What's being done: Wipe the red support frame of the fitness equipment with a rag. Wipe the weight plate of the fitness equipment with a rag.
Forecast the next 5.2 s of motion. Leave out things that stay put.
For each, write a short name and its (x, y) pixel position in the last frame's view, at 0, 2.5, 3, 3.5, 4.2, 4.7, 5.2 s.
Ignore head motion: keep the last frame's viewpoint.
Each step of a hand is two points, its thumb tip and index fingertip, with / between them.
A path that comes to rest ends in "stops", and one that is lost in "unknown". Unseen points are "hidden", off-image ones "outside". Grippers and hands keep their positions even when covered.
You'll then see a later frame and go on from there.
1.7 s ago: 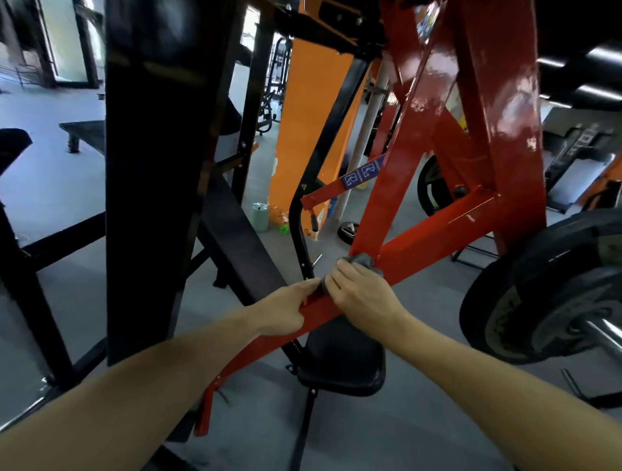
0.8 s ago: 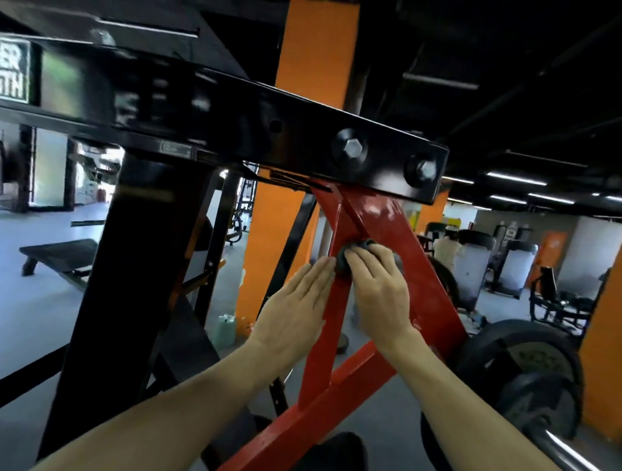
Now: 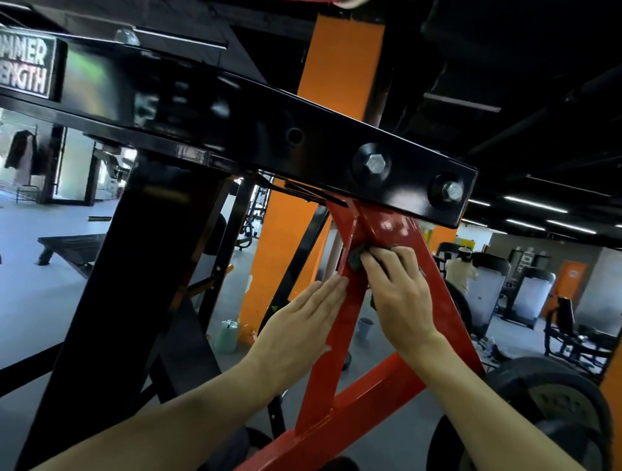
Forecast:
dark grey rag: (359, 256) hidden (406, 410) (459, 429) outside outside outside

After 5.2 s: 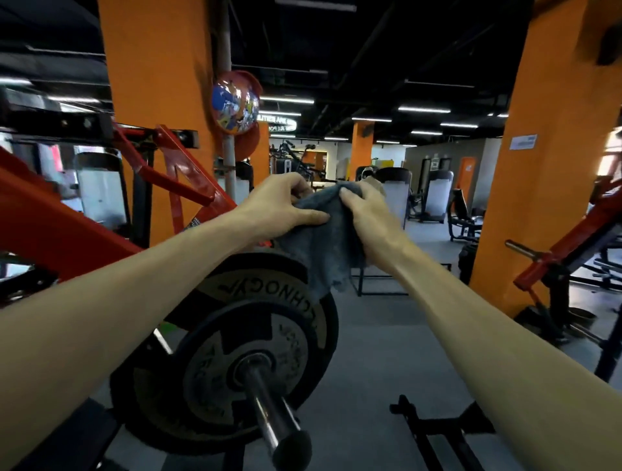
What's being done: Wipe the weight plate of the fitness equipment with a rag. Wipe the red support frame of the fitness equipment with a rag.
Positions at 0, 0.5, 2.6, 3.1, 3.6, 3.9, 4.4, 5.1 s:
dark grey rag: (326, 238) (329, 221) (137, 244) (126, 253) (115, 262) (178, 286) (229, 292) (202, 277)
left hand: (332, 217)/(313, 202) (325, 193)/(329, 198) unknown
right hand: (340, 189)/(331, 193) (340, 190)/(340, 193) (144, 244)/(139, 248) unknown

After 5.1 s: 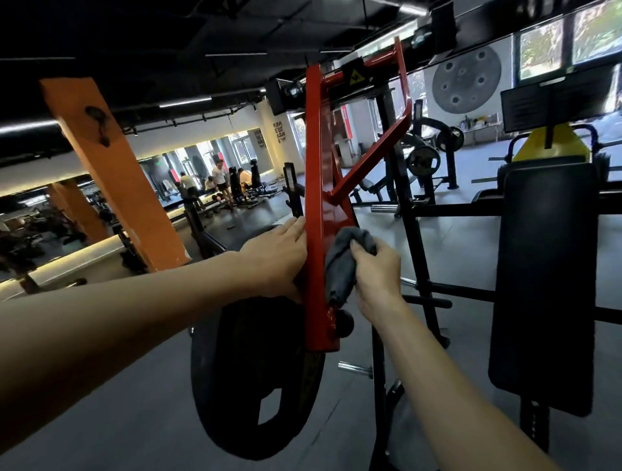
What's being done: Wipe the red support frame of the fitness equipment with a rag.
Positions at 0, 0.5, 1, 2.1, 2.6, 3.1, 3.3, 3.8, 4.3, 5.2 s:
dark grey rag: (343, 262) (322, 203) (321, 151) (326, 86) (314, 59) (330, 122) (359, 115) (410, 112) (402, 68) (384, 73)
left hand: (304, 304)/(314, 218) (279, 205)/(284, 174) (300, 166)/(303, 132) (310, 124)/(311, 102) (309, 123)/(310, 101) (310, 128)/(311, 108) (314, 144)/(312, 116) (371, 124)/(357, 111) (395, 125)/(375, 106) (340, 112)/(308, 88)
right hand: (351, 244)/(346, 239) (322, 204)/(320, 197) (316, 161)/(308, 151) (326, 95)/(315, 91) (321, 75)/(310, 65) (333, 114)/(323, 106) (372, 103)/(366, 90) (417, 106)/(406, 103) (406, 75)/(394, 63) (387, 69)/(387, 70)

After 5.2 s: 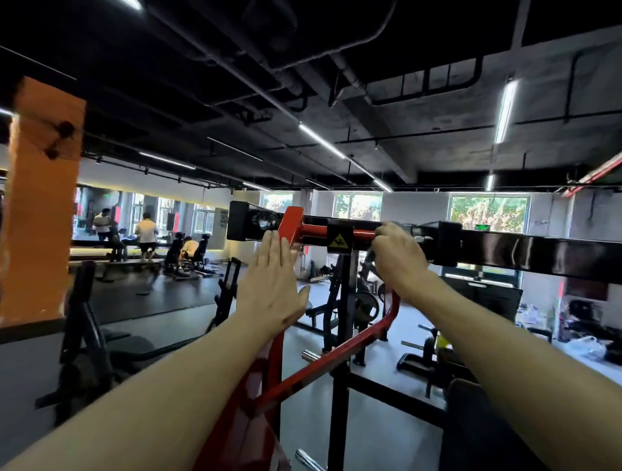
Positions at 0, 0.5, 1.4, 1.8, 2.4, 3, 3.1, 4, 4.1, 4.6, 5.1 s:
dark grey rag: (370, 254) (393, 229) (331, 399) outside (275, 433) (262, 426) (268, 428) (278, 445) (280, 454) outside outside
left hand: (310, 279)/(281, 235) (299, 276)/(280, 237) (270, 363)/(272, 301) outside/(267, 460) outside/(277, 437) outside/(282, 435) outside/(280, 435) outside/(283, 423) outside/(287, 423) outside/(289, 427) outside/(290, 452)
right hand: (375, 253)/(374, 252) (369, 259)/(378, 264) (332, 407)/(346, 368) outside/(303, 455) (277, 453)/(277, 434) (269, 436)/(265, 420) (274, 430)/(266, 416) (286, 457)/(282, 434) (280, 465)/(281, 438) outside/(280, 458) outside/(282, 470)

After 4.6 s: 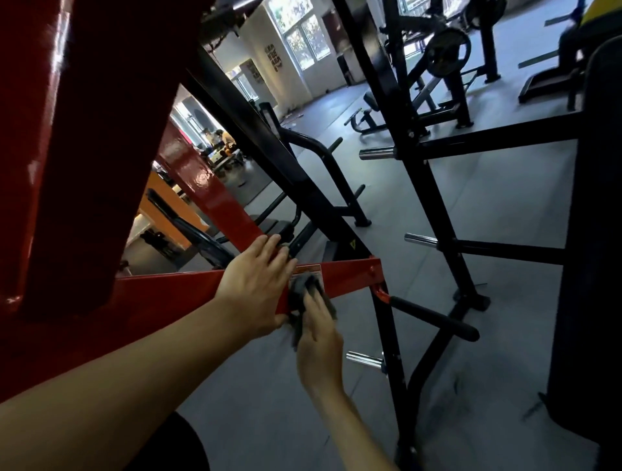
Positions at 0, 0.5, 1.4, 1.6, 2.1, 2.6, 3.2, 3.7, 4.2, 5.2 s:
dark grey rag: (304, 299) (342, 295) (380, 279) (375, 262) (349, 276) (294, 295) (59, 362) outside outside hidden
left hand: (295, 311)/(299, 249) (318, 308)/(329, 265) (340, 298)/(360, 274) (341, 297)/(361, 276) (329, 313)/(343, 279) (279, 348)/(294, 298) outside outside unknown
right hand: (307, 307)/(302, 281) (343, 298)/(338, 278) (387, 269)/(373, 279) (376, 258)/(371, 262) (351, 275)/(350, 264) (299, 301)/(295, 278) (90, 398)/(63, 355) outside outside unknown

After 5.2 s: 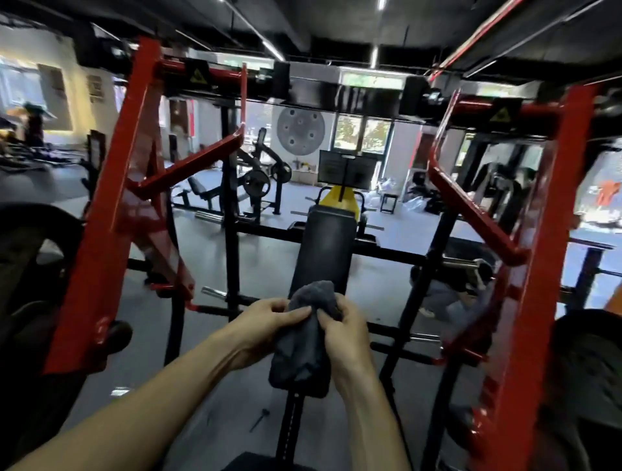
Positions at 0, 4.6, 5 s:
dark grey rag: (308, 328) (499, 205) (516, 235)
left hand: (311, 312)/(307, 318) (483, 202)/(498, 195) (479, 160)/(454, 127)
right hand: (318, 310)/(307, 298) (506, 210)/(503, 217) (528, 208)/(551, 225)

